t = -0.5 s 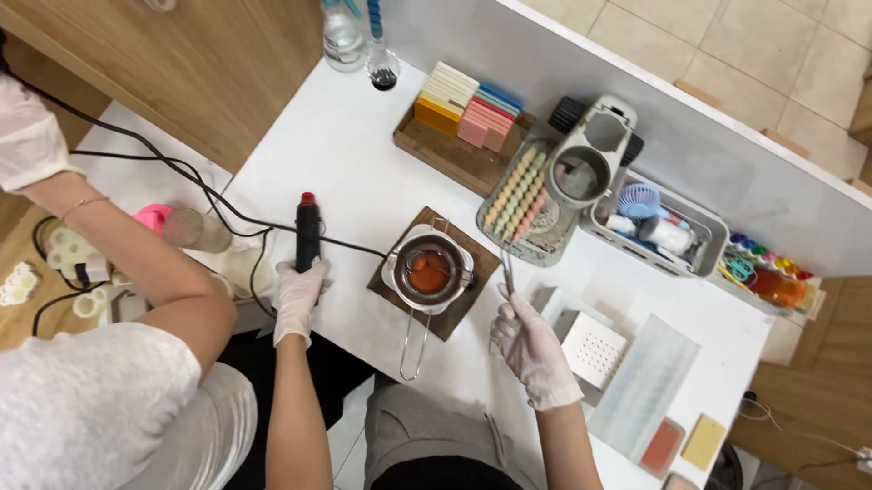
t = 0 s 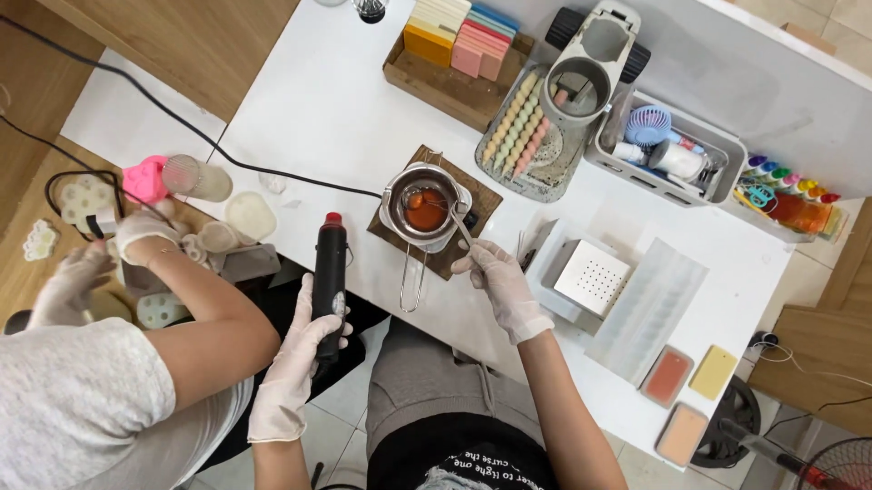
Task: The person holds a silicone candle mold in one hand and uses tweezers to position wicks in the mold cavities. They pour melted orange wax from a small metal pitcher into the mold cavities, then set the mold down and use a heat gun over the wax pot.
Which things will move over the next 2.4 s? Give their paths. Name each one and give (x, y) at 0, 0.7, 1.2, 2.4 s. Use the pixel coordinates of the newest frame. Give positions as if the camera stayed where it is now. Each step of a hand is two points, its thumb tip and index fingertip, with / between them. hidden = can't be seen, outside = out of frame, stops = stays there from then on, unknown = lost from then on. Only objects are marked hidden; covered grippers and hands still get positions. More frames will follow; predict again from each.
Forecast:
black heat gun with red tip: (330, 286) (420, 239) (450, 284) (388, 185)
thin metal stirring spoon: (462, 229) (481, 225) (465, 217) (446, 242)
left hand: (339, 318)/(311, 275) (393, 304)/(400, 230) (428, 315)/(463, 246) (393, 188)/(366, 144)
right hand: (475, 245)/(461, 246) (485, 246)/(476, 245) (476, 239)/(473, 225) (455, 247)/(458, 263)

